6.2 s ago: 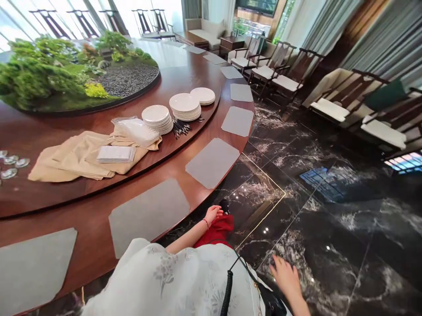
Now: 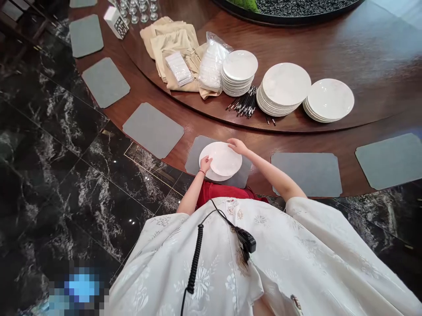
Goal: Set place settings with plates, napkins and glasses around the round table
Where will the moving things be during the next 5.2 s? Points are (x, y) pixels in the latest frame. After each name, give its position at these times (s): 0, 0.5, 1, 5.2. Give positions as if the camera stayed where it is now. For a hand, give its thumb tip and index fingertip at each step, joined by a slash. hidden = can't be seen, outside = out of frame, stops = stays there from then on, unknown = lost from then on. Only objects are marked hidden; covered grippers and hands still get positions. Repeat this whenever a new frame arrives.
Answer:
right hand: (229, 147)/(226, 144) (238, 171)/(238, 168) (233, 168)/(238, 168) (78, 2)/(81, 1)

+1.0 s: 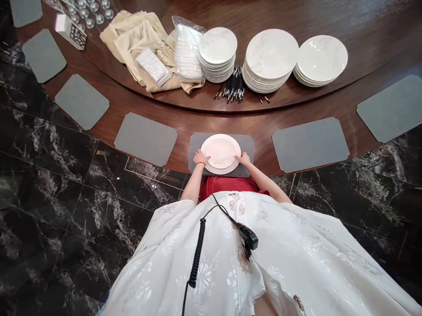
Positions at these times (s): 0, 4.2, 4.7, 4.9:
right hand: (235, 156)/(240, 155) (20, 15)/(22, 14) (46, 4)/(49, 4) outside

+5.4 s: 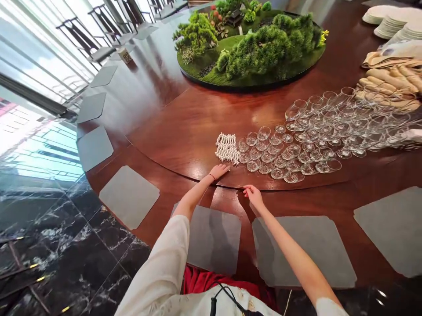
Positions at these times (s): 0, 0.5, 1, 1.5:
bunch of white chopstick rests: (222, 154) (222, 154) (220, 149) (209, 152)
bunch of white chopstick rests: (232, 156) (229, 153) (230, 154) (224, 160)
left hand: (224, 170)/(229, 167) (217, 149)/(219, 148) (225, 155)/(220, 146) (212, 156)/(206, 146)
right hand: (245, 189)/(243, 188) (228, 154)/(236, 149) (229, 159)/(234, 151) (223, 166)/(230, 154)

